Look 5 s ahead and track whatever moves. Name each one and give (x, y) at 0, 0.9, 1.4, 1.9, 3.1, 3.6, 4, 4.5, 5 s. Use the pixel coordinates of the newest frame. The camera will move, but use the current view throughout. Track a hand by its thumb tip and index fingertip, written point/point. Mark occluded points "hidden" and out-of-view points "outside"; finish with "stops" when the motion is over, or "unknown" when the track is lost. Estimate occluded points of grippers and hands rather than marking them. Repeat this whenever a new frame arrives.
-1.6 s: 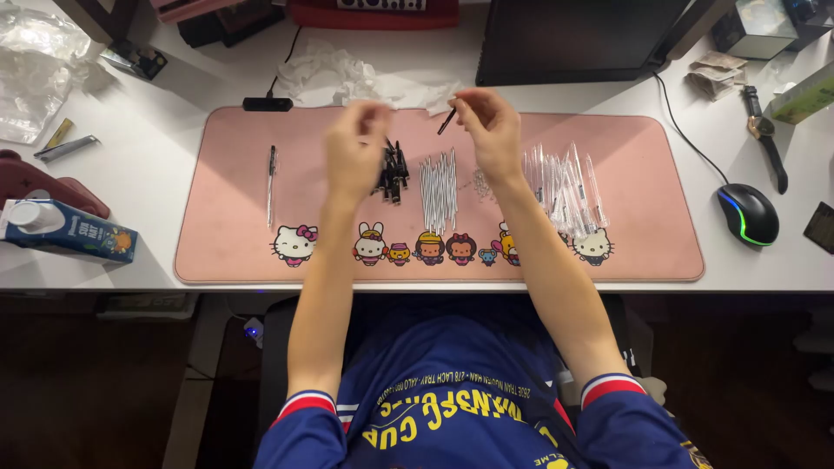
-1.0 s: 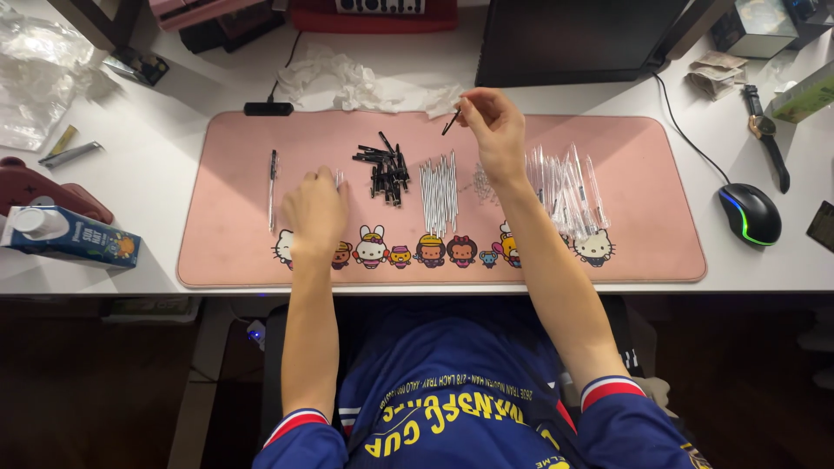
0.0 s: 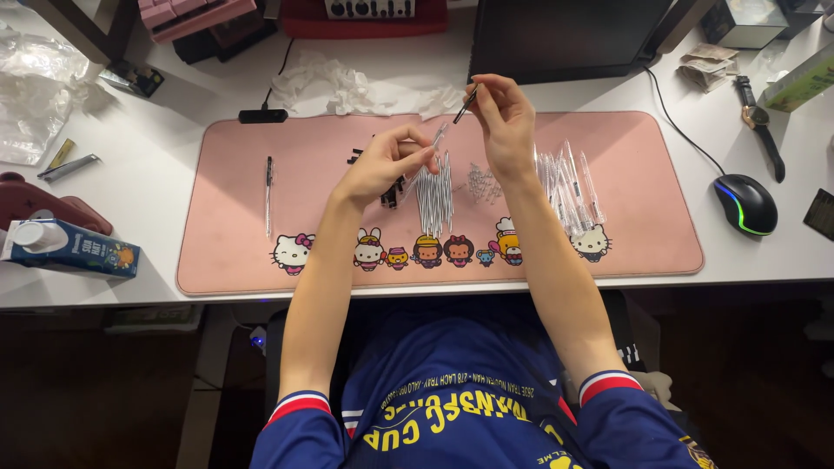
black pen clicker top: (464, 108) (462, 107) (455, 109) (442, 119) (445, 108) (445, 100) (442, 105) (445, 104) (449, 101)
left hand: (433, 151)/(428, 154) (433, 150)/(429, 158) (429, 147)/(427, 158) (429, 145)/(431, 150) (433, 143)/(436, 153) (433, 144)/(447, 137) (435, 147)/(440, 152) stops
right hand: (480, 88)/(475, 81) (474, 93)/(470, 85) (464, 97)/(460, 91) (450, 106)/(445, 97) (444, 115)/(446, 90) (431, 125)/(446, 82) (431, 126)/(442, 88) (433, 122)/(436, 98) (436, 120)/(434, 122)

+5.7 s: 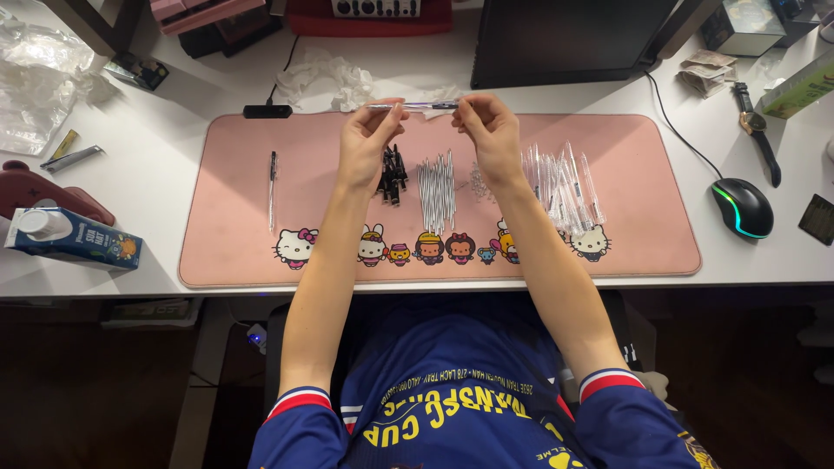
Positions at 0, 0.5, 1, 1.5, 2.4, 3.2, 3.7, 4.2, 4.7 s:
black pen clicker top: (446, 106) (415, 142) (413, 160) (395, 100) (437, 110) (463, 100) (467, 99) (476, 106) (433, 125)
clear pen barrel with refill: (404, 107) (401, 96) (442, 129) (443, 104) (420, 155) (447, 144) (440, 142) (424, 109) (394, 103)
left hand: (400, 108)/(400, 99) (407, 112)/(423, 109) (430, 136)/(443, 122) (398, 115)/(408, 101) (425, 130)/(428, 117) (446, 151)/(453, 152) (439, 144)/(443, 140) (409, 115)/(409, 102) (390, 104)/(399, 96)
right hand: (461, 103)/(460, 99) (446, 116)/(438, 115) (457, 106)/(448, 106) (464, 107)/(462, 107) (437, 120)/(438, 85) (465, 105)/(467, 82) (459, 109)/(460, 96) (467, 103)/(468, 104) (431, 132)/(435, 124)

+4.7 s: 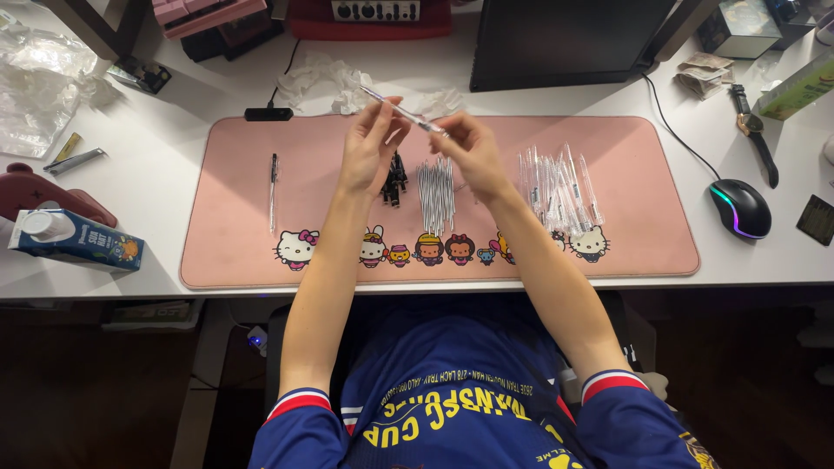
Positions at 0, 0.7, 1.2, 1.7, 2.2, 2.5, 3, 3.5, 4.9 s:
black pen clicker top: (431, 128) (214, 159) (267, 170) stops
clear pen barrel with refill: (392, 106) (252, 141) (276, 204) stops
left hand: (388, 107)/(397, 99) (234, 151)/(227, 149) (251, 208)/(248, 200) (288, 185)/(285, 181) (388, 120)/(388, 123) (384, 124)/(385, 127) (383, 126)/(385, 131) (387, 127)/(389, 132) (358, 94)/(375, 95)
right hand: (429, 135)/(433, 127) (439, 128)/(432, 122) (437, 129)/(430, 128) (469, 145)/(476, 152) (458, 189)/(459, 181) (472, 193)/(471, 185) (548, 178)/(560, 162) (564, 168)/(563, 138) (436, 107)/(428, 99)

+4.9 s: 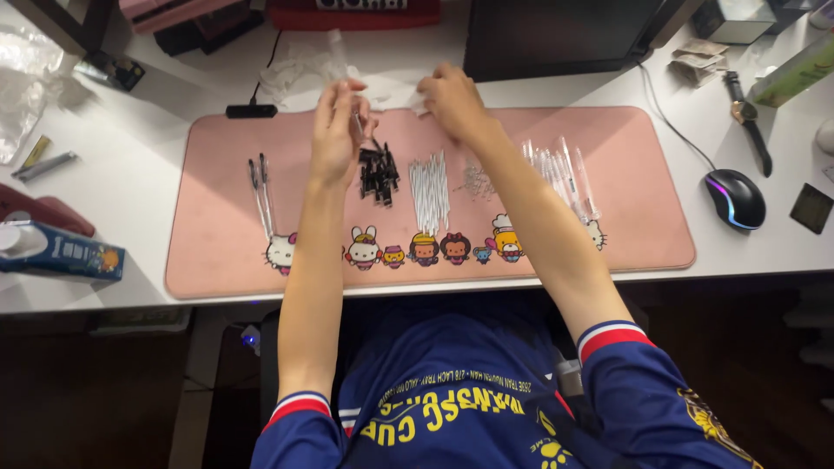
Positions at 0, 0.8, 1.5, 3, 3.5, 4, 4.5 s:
empty clear pen barrel: (349, 89) (425, 126) (444, 110) (429, 118) (436, 115) (428, 110) (347, 83)
small crumpled white tissue: (422, 100) (441, 98) (448, 102) (461, 92) (468, 89) (479, 87) (444, 114)
left hand: (346, 87)/(365, 88) (424, 119)/(418, 118) (435, 127)/(424, 123) (429, 120)/(428, 127) (426, 122)/(425, 129) (425, 119)/(420, 113) (358, 91)/(370, 88)
right hand: (428, 98)/(419, 89) (432, 109)/(430, 102) (443, 107)/(438, 106) (453, 94)/(449, 92) (460, 92)/(457, 92) (472, 88)/(471, 90) (437, 115)/(439, 113)

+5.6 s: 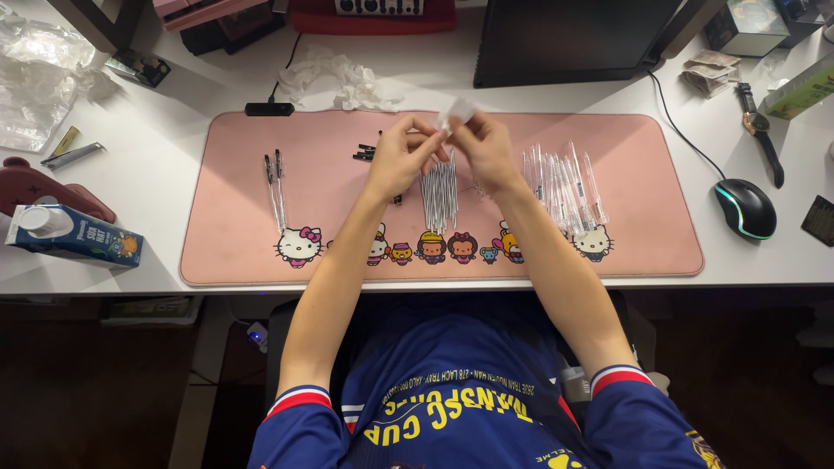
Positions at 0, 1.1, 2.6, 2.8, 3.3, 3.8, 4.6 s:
empty clear pen barrel: (433, 138) (442, 134) (440, 127) (438, 134) (411, 110) (384, 97) (392, 101)
small crumpled white tissue: (456, 116) (467, 110) (458, 114) (448, 128) (471, 109) (441, 83) (439, 97)
left hand: (444, 136)/(438, 137) (447, 136)/(434, 136) (440, 132)/(431, 141) (437, 134)/(430, 143) (412, 109)/(410, 114) (385, 101)/(393, 95) (393, 104)/(396, 103)
right hand: (444, 119)/(444, 117) (463, 110)/(463, 106) (458, 116)/(455, 93) (455, 120)/(444, 103) (474, 110)/(471, 99) (453, 90)/(450, 68) (478, 182)/(478, 175)

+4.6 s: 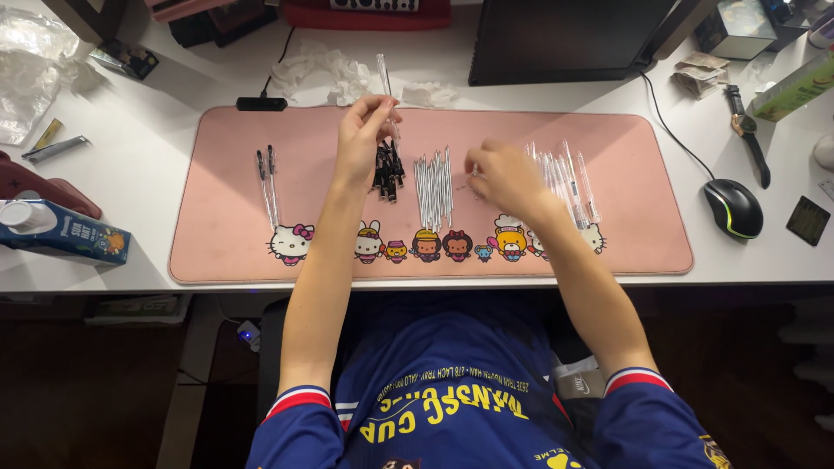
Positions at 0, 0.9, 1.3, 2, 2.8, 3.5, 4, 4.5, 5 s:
empty clear pen barrel: (388, 98) (393, 99) (397, 102) (416, 112) (437, 138) (433, 143) (433, 142) (436, 138) (438, 149)
tiny metal spring: hidden hidden hidden (474, 80) (470, 109) (467, 110) (467, 110) (468, 109) hidden
left hand: (389, 100)/(392, 100) (393, 101)/(396, 100) (397, 102)/(401, 102) (416, 119)/(420, 117) (436, 140)/(447, 147) (439, 141)/(443, 143) (438, 140)/(442, 142) (436, 139)/(441, 142) (443, 149)/(447, 148)
right hand: (474, 181)/(474, 173) (460, 189)/(468, 183) (455, 184)/(466, 179) (479, 84)/(476, 76) (479, 103)/(481, 101) (472, 106)/(475, 101) (472, 107)/(474, 102) (472, 107)/(469, 103) (462, 112)/(461, 105)

